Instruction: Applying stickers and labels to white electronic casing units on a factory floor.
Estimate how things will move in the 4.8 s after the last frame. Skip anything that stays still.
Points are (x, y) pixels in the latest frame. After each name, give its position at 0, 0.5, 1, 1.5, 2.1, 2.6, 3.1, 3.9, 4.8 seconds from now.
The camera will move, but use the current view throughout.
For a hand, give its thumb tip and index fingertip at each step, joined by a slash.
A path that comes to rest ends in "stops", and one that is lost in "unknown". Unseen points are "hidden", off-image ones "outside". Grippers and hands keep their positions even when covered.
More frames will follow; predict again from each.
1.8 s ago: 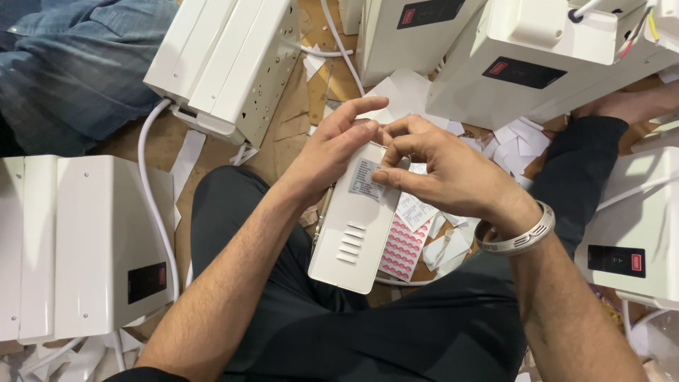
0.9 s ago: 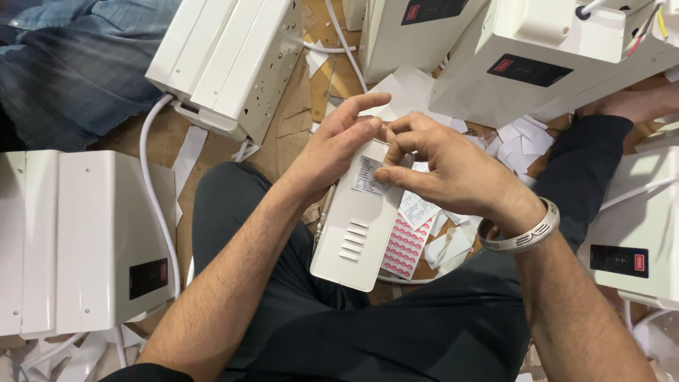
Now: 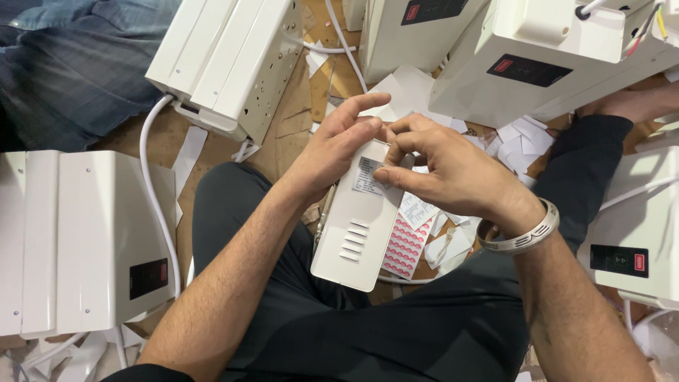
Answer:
right hand: (379, 179)/(394, 177) (380, 183)/(387, 179) (393, 180)/(405, 170) (383, 178)/(397, 175) (383, 179)/(395, 172) (382, 179)/(394, 171) (381, 179)/(391, 171) (375, 182)/(392, 171) (379, 158)/(433, 145)

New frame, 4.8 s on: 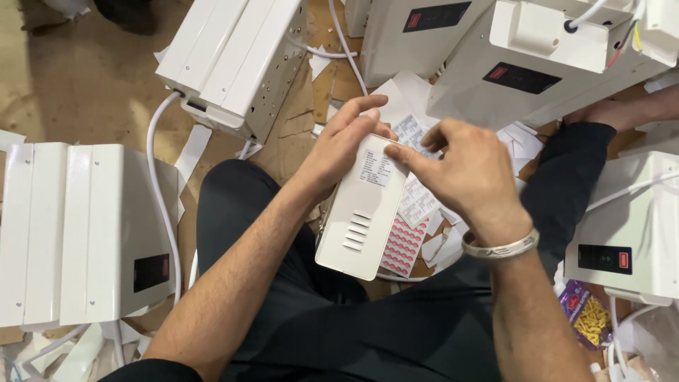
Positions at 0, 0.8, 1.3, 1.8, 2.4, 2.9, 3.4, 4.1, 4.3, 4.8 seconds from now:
white casing unit with cable: (361, 208) (368, 213) (371, 216) (365, 216) (426, 230) (400, 227) (331, 160) (317, 139) (317, 129) (304, 92)
small silver printed label: (376, 169) (386, 174) (386, 181) (383, 179) (492, 208) (454, 202) (348, 123) (328, 73) (319, 49) hidden
left hand: (370, 115)/(384, 102) (377, 187)/(381, 134) (382, 156)/(388, 146) (378, 167)/(378, 146) (341, 140)/(379, 132) (400, 302)/(383, 236) (346, 228)/(301, 195) (331, 184)/(280, 150) (322, 136)/(266, 98) (322, 81)/(285, 38)
right hand: (386, 156)/(437, 145) (397, 178)/(413, 154) (400, 173)/(415, 163) (430, 170)/(412, 158) (500, 216)/(467, 200) (469, 208)/(434, 192) (396, 204)/(384, 189) (348, 223)/(353, 205) (341, 227)/(359, 200) (300, 215)/(329, 163)

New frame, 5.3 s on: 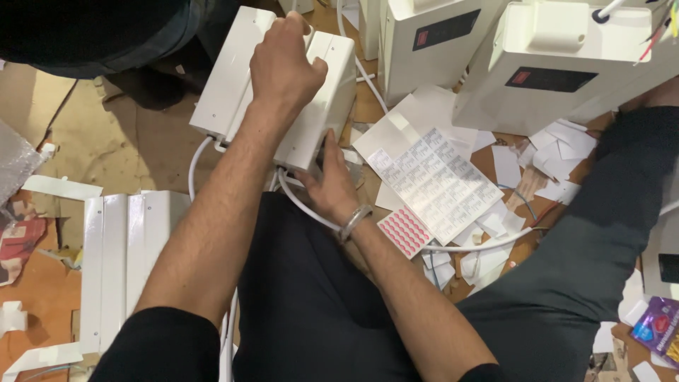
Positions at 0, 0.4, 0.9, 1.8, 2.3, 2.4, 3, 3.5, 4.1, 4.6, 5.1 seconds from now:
white casing unit with cable: (548, 72) (548, 72) (548, 72) (551, 61) (548, 112) (541, 124) (443, 245) (452, 249) (459, 223) (450, 223) (403, 236)
left hand: (317, 57)/(303, 30) (361, 192)/(362, 174) (331, 237)/(331, 208) (360, 204)/(356, 188) (359, 207)/(355, 192) (358, 206)/(353, 193) (390, 260)/(385, 199) (376, 262)/(390, 221) (449, 284)/(413, 199) (455, 254)/(433, 206) (425, 283)/(396, 199)
right hand: (299, 175)/(335, 131) (334, 235)/(336, 228) (416, 304)/(422, 298) (539, 66)/(543, 6) (554, 140)/(576, 94) (548, 154)/(592, 105) (453, 280)/(490, 217) (493, 291)/(547, 219) (513, 213)/(479, 203) (486, 216)/(446, 211) (437, 234)/(403, 237)

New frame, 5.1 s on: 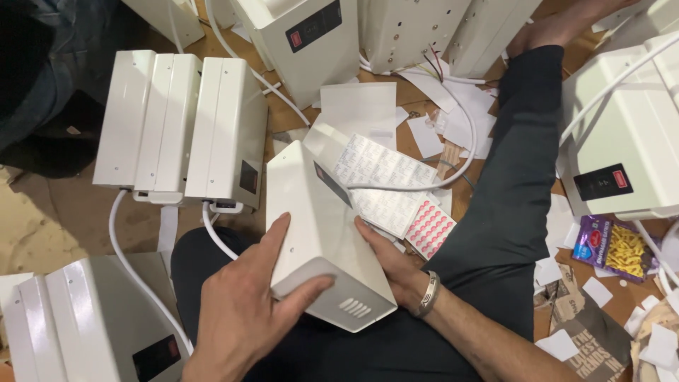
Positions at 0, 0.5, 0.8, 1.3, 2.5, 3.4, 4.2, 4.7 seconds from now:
white casing unit with cable: (324, 236) (314, 236) (306, 231) (297, 224) (302, 226) (310, 211) stops
sheet of silver labels: (377, 178) (377, 178) (377, 178) (363, 182) (385, 98) (347, 160) (347, 165) (348, 167)
left hand: (329, 282)/(283, 209) (296, 207)/(264, 186) (288, 169)/(286, 160) (278, 157)/(276, 152) (285, 166)/(290, 148) (305, 137)/(309, 121) (297, 145)/(308, 125) (294, 143)/(306, 116)
right hand: (360, 221)/(333, 234) (351, 222)/(320, 237) (345, 219)/(331, 256) (363, 176)/(385, 147) (427, 115)/(433, 113) (329, 143)/(337, 112) (309, 139)/(317, 111) (309, 137)/(319, 128)

